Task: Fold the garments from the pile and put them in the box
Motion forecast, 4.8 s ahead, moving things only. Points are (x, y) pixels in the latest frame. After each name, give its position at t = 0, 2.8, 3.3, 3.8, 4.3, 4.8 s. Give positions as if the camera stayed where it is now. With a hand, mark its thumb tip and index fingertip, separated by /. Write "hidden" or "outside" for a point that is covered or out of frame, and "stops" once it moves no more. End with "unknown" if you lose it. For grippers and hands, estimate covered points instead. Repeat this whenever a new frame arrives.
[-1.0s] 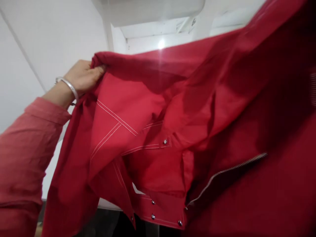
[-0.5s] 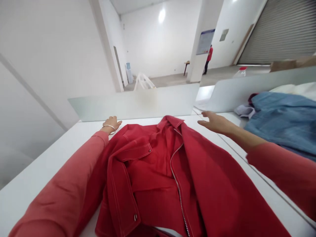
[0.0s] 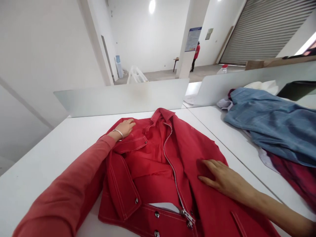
red jacket with white stitching: (163, 168) (163, 145) (163, 146) (163, 159) (166, 159) (167, 163)
right hand: (199, 175)/(199, 165) (242, 223)/(235, 205) (272, 212)/(262, 192) (268, 232)/(264, 205) (262, 211)/(255, 198) (272, 215)/(261, 205)

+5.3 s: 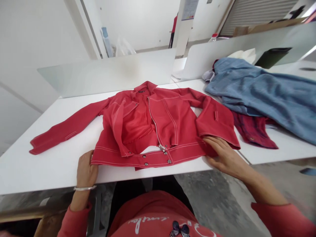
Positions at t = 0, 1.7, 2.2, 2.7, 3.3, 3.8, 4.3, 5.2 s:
red jacket with white stitching: (153, 125) (151, 124) (152, 128) (152, 129) (144, 127) (143, 125) (143, 127) (145, 136)
left hand: (95, 157)/(97, 151) (84, 158)/(90, 146) (84, 172)/(92, 155) (97, 122)/(99, 120) (102, 109)/(102, 109) (101, 100)/(101, 101) (124, 102)/(124, 101) (137, 92)/(136, 95)

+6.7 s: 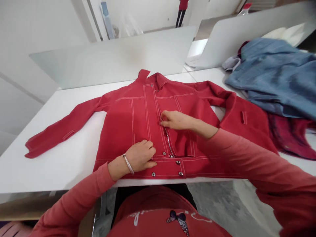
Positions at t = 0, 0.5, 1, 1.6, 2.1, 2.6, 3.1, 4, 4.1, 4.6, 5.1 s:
left hand: (156, 165)/(151, 155) (156, 163)/(152, 155) (138, 150)/(147, 151) (139, 166)/(143, 161) (166, 160)/(162, 155) (171, 158)/(167, 159) (175, 161)/(174, 162) (168, 135)/(170, 129) (169, 137)/(172, 128) (181, 141)/(180, 133) (181, 145)/(181, 135)
right hand: (160, 124)/(162, 120) (174, 161)/(175, 164) (180, 168)/(184, 173) (178, 161)/(177, 164) (180, 154)/(178, 155) (183, 155)/(178, 155) (182, 157)/(181, 158) (184, 120)/(185, 123) (179, 105)/(179, 107) (158, 88)/(153, 89) (155, 87)/(152, 87)

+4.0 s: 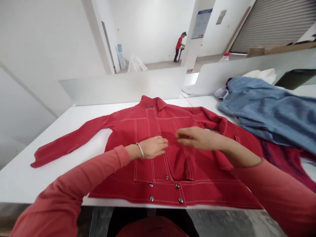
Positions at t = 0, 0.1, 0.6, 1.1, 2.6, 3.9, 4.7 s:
red jacket with white stitching: (160, 148) (161, 148) (155, 139) (156, 137) (155, 135) (151, 137) (151, 137)
left hand: (165, 154)/(168, 148) (167, 156)/(170, 148) (177, 161)/(177, 154) (178, 165)/(179, 155) (177, 161)/(179, 159) (144, 94)/(141, 99) (142, 96)/(143, 100)
right hand: (178, 141)/(179, 143) (174, 127)/(174, 129) (158, 111)/(155, 111) (156, 109)/(154, 109) (158, 98)/(155, 98) (147, 109)/(149, 110) (149, 109)/(150, 109)

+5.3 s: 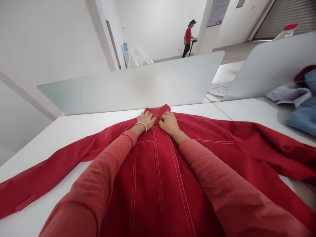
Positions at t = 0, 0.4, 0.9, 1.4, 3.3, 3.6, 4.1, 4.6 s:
red jacket with white stitching: (163, 171) (161, 171) outside outside (174, 204) (175, 209) (171, 202) (169, 192)
left hand: (155, 117)/(153, 115) (158, 136)/(164, 125) unknown
right hand: (161, 120)/(160, 122) (160, 120)/(159, 120) (294, 158)/(291, 147) unknown

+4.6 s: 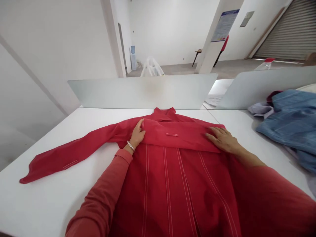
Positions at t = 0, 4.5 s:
red jacket with white stitching: (173, 165) (174, 174)
left hand: (145, 132)/(145, 119) (42, 74)/(30, 65)

